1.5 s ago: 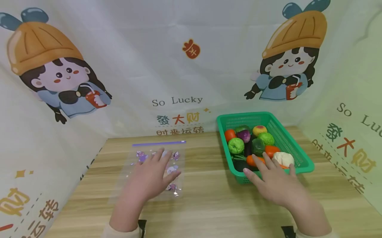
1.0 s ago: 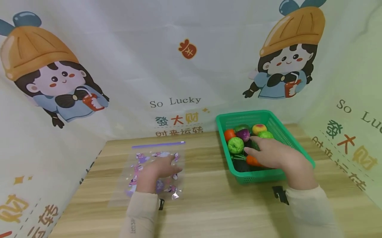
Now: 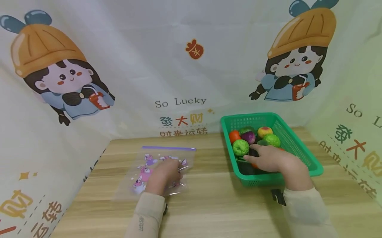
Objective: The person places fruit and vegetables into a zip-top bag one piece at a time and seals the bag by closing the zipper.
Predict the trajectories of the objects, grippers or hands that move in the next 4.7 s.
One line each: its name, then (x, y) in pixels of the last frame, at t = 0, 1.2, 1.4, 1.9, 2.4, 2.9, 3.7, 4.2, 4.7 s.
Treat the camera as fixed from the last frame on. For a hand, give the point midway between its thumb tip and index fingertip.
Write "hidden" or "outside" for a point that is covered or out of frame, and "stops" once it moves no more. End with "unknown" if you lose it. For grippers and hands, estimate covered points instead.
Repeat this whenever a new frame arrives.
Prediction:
clear zip-top bag with purple zipper: (161, 171) (206, 160) (218, 166) (214, 164) (205, 173) (200, 176) (195, 180) (201, 170) (200, 164)
left hand: (177, 172) (199, 149) (211, 158) (214, 171) (185, 136) (184, 138) (191, 145) (189, 139) (204, 153)
right hand: (237, 149) (217, 136) (221, 141) (225, 128) (199, 157) (190, 158) (186, 163) (185, 167) (204, 148)

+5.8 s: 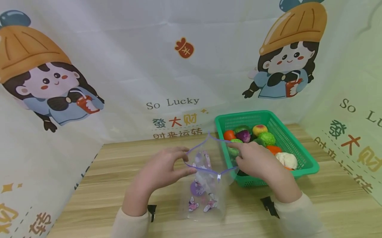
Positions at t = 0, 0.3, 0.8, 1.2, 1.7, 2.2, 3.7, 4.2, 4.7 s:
clear zip-top bag with purple zipper: (205, 178) (205, 181) (199, 186) (198, 186) (197, 185) (196, 185) (199, 187) (198, 180) (200, 183)
orange carrot: (261, 166) (261, 166) (261, 166) (261, 166) (260, 164) (262, 148) (215, 143) (199, 180) (189, 196)
left hand: (187, 163) (191, 165) (191, 165) (191, 163) (190, 162) (188, 160) (191, 161) (190, 157) (185, 152)
right hand: (224, 148) (223, 152) (233, 151) (246, 154) (250, 157) (250, 139) (214, 134) (202, 153) (209, 149)

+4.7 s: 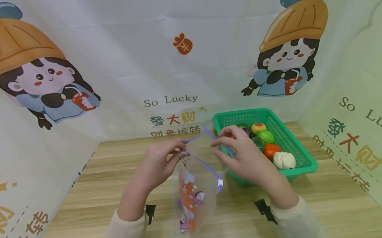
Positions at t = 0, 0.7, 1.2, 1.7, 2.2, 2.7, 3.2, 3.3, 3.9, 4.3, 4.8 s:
orange carrot: (187, 200) (181, 205) (183, 203) stops
black avocado: (241, 168) (241, 168) (241, 168) (241, 168) (238, 165) (238, 165) (238, 164) (239, 161) (242, 131) (232, 133) (219, 148)
right hand: (207, 148) (218, 140) (229, 151) (232, 161) (231, 166) (230, 166) (231, 161) (230, 153) (232, 119) (227, 124) (212, 141)

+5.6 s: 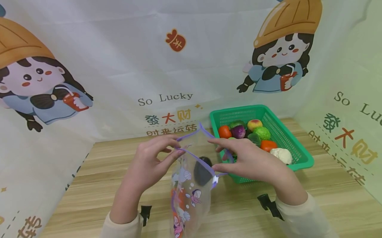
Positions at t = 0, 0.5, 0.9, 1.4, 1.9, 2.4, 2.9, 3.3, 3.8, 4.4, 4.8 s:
clear zip-top bag with purple zipper: (194, 180) (194, 180) (194, 180) (194, 179) (187, 172) (187, 169) (190, 170) (188, 175) (187, 178) (189, 174) (190, 175)
orange carrot: (178, 204) (173, 207) (172, 208) (173, 207) (174, 205) (184, 198) (183, 199) (184, 201) (182, 202) stops
black avocado: (203, 171) (187, 198) (186, 197) (186, 197) (185, 195) (192, 189) stops
white cauliflower: (281, 157) (281, 157) (281, 157) (281, 157) (281, 157) (281, 157) (277, 158) (274, 159) (272, 158) (270, 156) (265, 146)
left hand: (178, 150) (177, 150) (175, 150) (176, 150) (166, 139) (164, 136) (164, 138) (157, 139) (154, 145) (166, 137) (172, 146)
right hand: (204, 152) (207, 151) (219, 143) (232, 137) (250, 133) (258, 140) (260, 150) (261, 157) (257, 156) (253, 148) (248, 140)

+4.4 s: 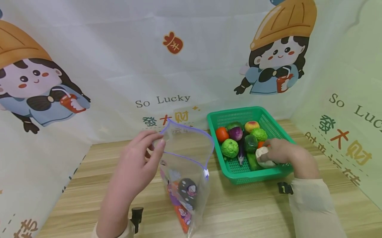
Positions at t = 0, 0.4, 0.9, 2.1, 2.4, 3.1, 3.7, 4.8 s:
clear zip-top bag with purple zipper: (186, 176) (187, 176) (186, 178) (186, 179) (185, 179) (182, 178) (185, 164) hidden
orange carrot: (179, 206) (179, 206) (177, 207) (176, 208) (175, 208) (170, 207) (187, 203) hidden
black avocado: (188, 192) (189, 193) (189, 196) (189, 196) (187, 197) (183, 200) hidden hidden
white cauliflower: (266, 157) (261, 148) (251, 130) (210, 128) (211, 124) (194, 170) (189, 175) hidden
left hand: (163, 138) (169, 148) (168, 150) (168, 150) (166, 150) (166, 149) (158, 143) unknown
right hand: (250, 149) (245, 141) (238, 124) (205, 128) (209, 125) (193, 148) (201, 140) (237, 131)

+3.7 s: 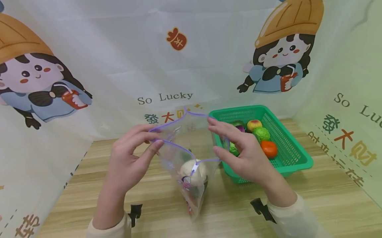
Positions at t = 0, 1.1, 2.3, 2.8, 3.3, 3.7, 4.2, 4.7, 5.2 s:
clear zip-top bag with purple zipper: (189, 162) hidden (179, 175) (180, 175) (181, 178) stops
orange carrot: (190, 202) hidden (170, 215) (170, 215) (171, 219) stops
white cauliflower: (193, 173) hidden (173, 195) (173, 195) (174, 199) (173, 198) (171, 201) stops
dark green avocado: (253, 143) (253, 143) (252, 141) (251, 109) (202, 141) (190, 150) (189, 191) stops
right hand: (205, 138) (240, 130) (238, 147) (244, 116) (199, 142) (190, 153) (192, 152) (233, 125) (237, 136)

